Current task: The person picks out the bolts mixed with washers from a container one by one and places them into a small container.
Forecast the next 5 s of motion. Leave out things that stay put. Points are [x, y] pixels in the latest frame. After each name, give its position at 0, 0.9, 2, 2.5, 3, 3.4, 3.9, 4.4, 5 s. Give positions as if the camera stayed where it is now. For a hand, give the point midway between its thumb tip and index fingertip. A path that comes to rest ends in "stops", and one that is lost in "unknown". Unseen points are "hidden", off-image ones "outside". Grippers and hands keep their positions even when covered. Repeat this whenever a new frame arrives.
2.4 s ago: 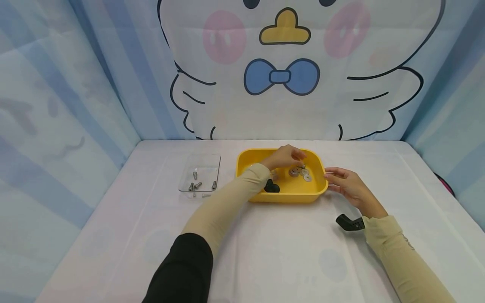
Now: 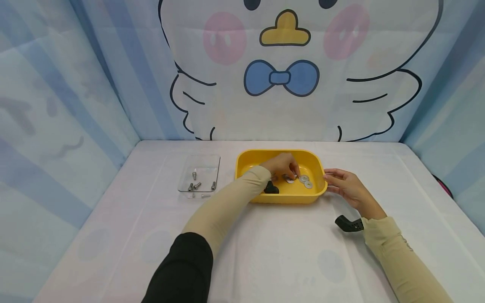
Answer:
small silver bolt: [296, 177] [298, 169] [287, 152] [273, 148] [258, 147] [243, 149] [227, 152] [217, 156] [206, 158]
left hand: [298, 177] [299, 171] [289, 154] [276, 149] [261, 148] [245, 150] [231, 153] [220, 156] [210, 158]

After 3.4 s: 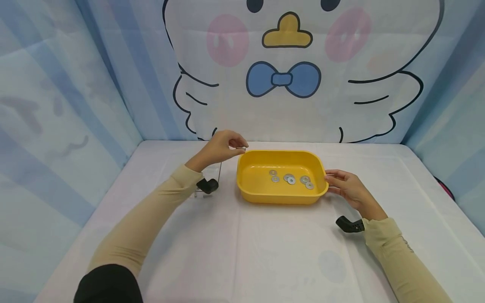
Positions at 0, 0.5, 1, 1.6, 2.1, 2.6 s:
small silver bolt: [245, 149] [229, 152] [219, 156] [209, 158] [202, 164] [202, 169]
left hand: [247, 150] [233, 153] [222, 156] [212, 158] [206, 163] [206, 168]

